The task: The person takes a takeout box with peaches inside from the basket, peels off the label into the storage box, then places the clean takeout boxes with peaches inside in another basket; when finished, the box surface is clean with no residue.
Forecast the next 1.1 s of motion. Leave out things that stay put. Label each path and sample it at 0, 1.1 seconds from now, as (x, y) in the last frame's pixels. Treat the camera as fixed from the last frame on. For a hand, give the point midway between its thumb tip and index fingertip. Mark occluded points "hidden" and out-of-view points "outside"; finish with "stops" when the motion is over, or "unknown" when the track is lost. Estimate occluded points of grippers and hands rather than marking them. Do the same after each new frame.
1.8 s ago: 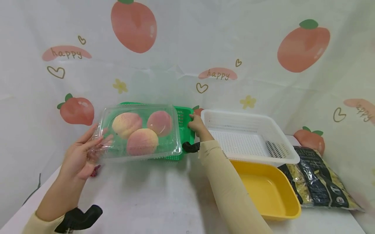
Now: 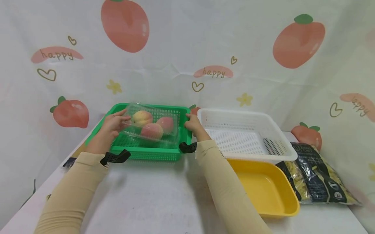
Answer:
left hand: (124, 112) (132, 116)

